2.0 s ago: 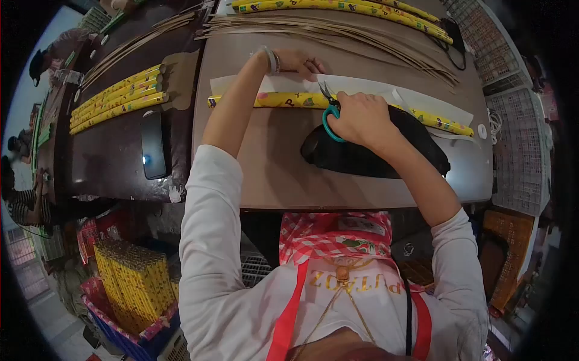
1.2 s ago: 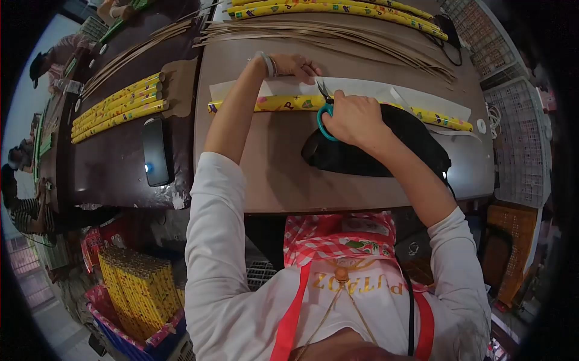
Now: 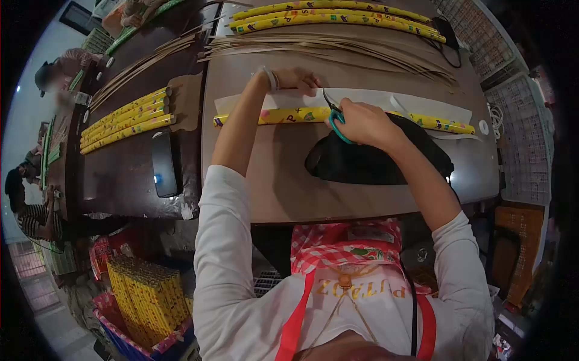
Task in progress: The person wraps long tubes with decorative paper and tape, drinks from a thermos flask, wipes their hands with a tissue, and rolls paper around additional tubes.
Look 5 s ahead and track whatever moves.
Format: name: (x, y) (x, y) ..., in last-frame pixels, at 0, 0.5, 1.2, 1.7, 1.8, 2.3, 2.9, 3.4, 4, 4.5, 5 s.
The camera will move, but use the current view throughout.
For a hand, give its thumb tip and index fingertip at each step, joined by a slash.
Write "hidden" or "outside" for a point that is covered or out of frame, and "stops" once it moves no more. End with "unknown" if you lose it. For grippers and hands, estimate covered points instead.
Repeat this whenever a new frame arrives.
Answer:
teal-handled scissors: (335, 114) (346, 114) (433, 151) (484, 165) (483, 166) stops
tube in yellow patterned wrapping paper: (322, 114) (322, 114) (322, 114) (322, 114) (322, 114) (355, 111) (343, 112) stops
left hand: (314, 97)/(318, 89) (314, 97)/(319, 89) (309, 94)/(312, 81) (302, 99)/(285, 60) (301, 100)/(284, 61) (304, 99)/(282, 58) (308, 101)/(287, 54) (300, 96)/(292, 54) (268, 132)/(266, 116) stops
right hand: (332, 122)/(350, 119) (326, 114)/(346, 119) (435, 157)/(433, 130) (487, 176)/(487, 161) (488, 178)/(487, 161) (478, 136)/(475, 125) (339, 116)/(340, 109) (338, 118)/(340, 109) (343, 117)/(346, 110) (339, 97)/(334, 96) (345, 88)/(338, 87)

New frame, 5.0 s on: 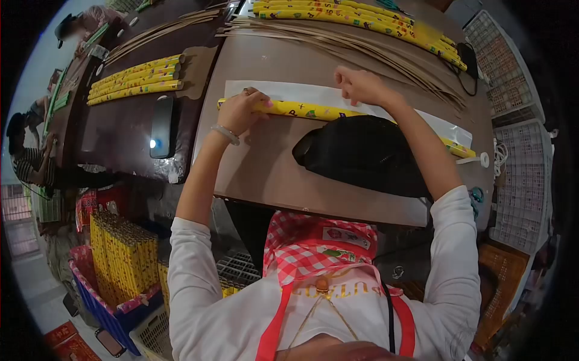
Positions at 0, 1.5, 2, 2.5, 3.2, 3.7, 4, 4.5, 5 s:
thin brown and white strip: hidden (417, 16) (426, 270) (425, 223) (363, 181) (373, 167) (353, 156) (330, 128) (317, 87)
left hand: (266, 115)/(266, 101) (322, 18)/outside (277, 202)/(279, 197) (278, 143)/(273, 151) (256, 161)/(259, 166) (225, 143)/(235, 140) (200, 136)/(205, 125) (224, 122)/(222, 113) (222, 85)/(212, 83)
right hand: (349, 87)/(343, 85) (496, 58)/(501, 60) (495, 296)/(484, 294) (442, 235)/(429, 240) (414, 188)/(407, 195) (426, 180)/(418, 182) (430, 170)/(424, 174) (424, 146)/(423, 154) (382, 99)/(381, 107)

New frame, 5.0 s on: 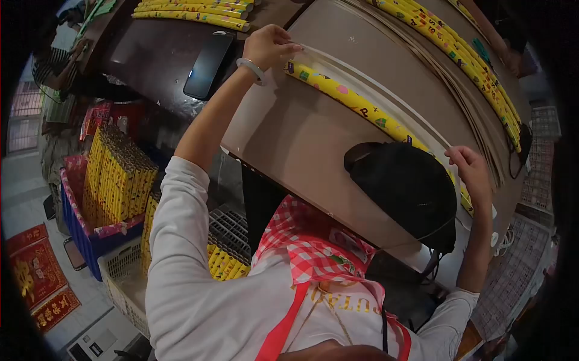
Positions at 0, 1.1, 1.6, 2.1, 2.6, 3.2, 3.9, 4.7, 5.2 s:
thin brown and white strip: (403, 104) (407, 109) (408, 108) (416, 114) (414, 115) (415, 117) (416, 118) (409, 110) (398, 103)
right hand: (453, 150)/(447, 156) (449, 152)/(443, 156) (448, 149)/(442, 155) (452, 151)/(449, 156) (444, 147)/(447, 157) (444, 147)/(445, 154) (445, 149)/(445, 154) (444, 146)/(453, 150) (428, 123)/(438, 124)

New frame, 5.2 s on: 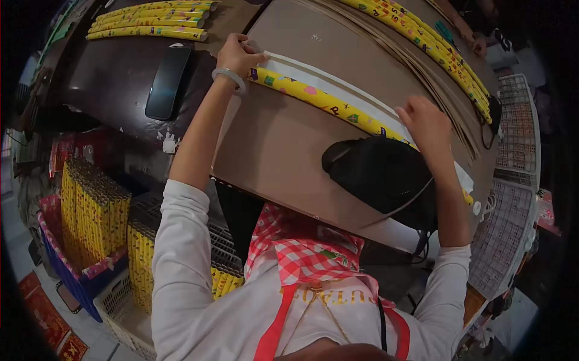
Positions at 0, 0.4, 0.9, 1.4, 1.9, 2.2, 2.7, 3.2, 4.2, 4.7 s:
thin brown and white strip: (368, 97) (321, 74) (359, 93) (392, 112) (399, 116) (412, 126) stops
white tape backing strip: (440, 130) (440, 130) (440, 130) (440, 130) (440, 130) (440, 130) (434, 126) (473, 183) (485, 210) (485, 210)
left hand: (265, 57)/(244, 41) (265, 58)/(246, 41) (264, 57)/(246, 42) (269, 55)/(250, 40) (333, 63)/(332, 51) (403, 123)/(402, 116) stops
right hand: (400, 113)/(410, 113) (332, 84)/(334, 79) (371, 103)/(373, 98) (430, 149)/(431, 145) (450, 233)/(450, 231) (454, 222)/(456, 220) (442, 125)/(439, 120) (468, 177)/(467, 172) (432, 149)/(434, 146) (458, 171)/(457, 179)

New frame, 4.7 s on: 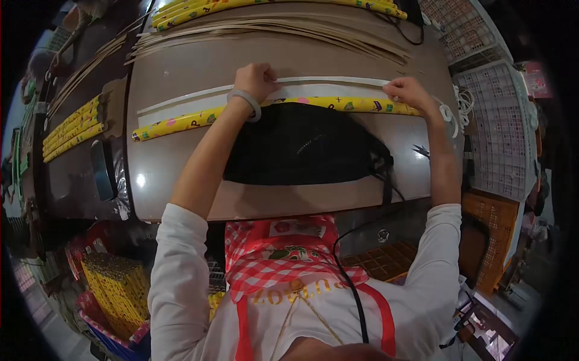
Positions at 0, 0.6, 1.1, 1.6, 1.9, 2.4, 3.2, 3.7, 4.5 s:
thin brown and white strip: (287, 80) (290, 80) (291, 80) (293, 80) (293, 82) (318, 84) (338, 83) stops
left hand: (279, 87)/(272, 78) (279, 87)/(271, 79) (279, 87)/(272, 79) (279, 87)/(272, 79) (279, 88)/(270, 80) (268, 89)/(263, 82) (331, 84)/(329, 80) (329, 91)/(330, 86) (331, 91)/(331, 82)
right hand: (382, 86)/(389, 96) (380, 85)/(392, 96) (380, 86)/(388, 93) (375, 80)/(370, 74) (341, 91)/(337, 86) (358, 101)/(357, 91) (349, 105)/(351, 95) (389, 69)/(390, 67) (403, 81)/(399, 79)

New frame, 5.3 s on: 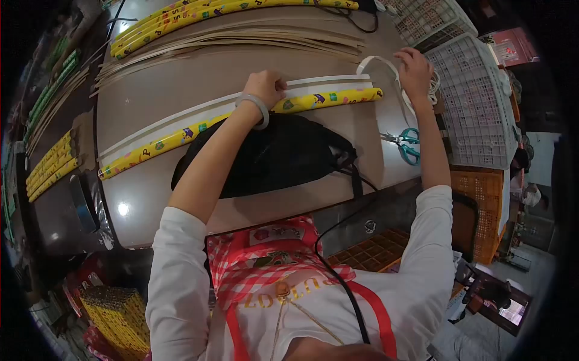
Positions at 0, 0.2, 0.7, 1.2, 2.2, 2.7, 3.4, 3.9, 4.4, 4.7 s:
thin brown and white strip: (289, 84) (290, 84) (291, 83) (290, 83) (292, 84) (323, 79) (349, 78) stops
white tape backing strip: (388, 63) (398, 67) (398, 67) (398, 67) (398, 67) (398, 67) (407, 74) (411, 71) (419, 73) (419, 73)
left hand: (282, 94)/(282, 87) (283, 94)/(282, 86) (282, 94)/(282, 87) (282, 94)/(283, 88) (282, 88)/(283, 89) (306, 84)/(321, 83) (334, 86)/(340, 83) (334, 87)/(346, 84) (335, 84)/(344, 84) (339, 81)/(343, 79)
right hand: (401, 62)/(400, 55) (356, 75)/(353, 68) (350, 82)/(353, 77) (354, 79)/(355, 77) (358, 78)/(356, 79) (358, 80)/(356, 79) (365, 69)/(371, 72) (396, 70)/(397, 68) (373, 79)/(380, 75) (384, 67)/(385, 66)

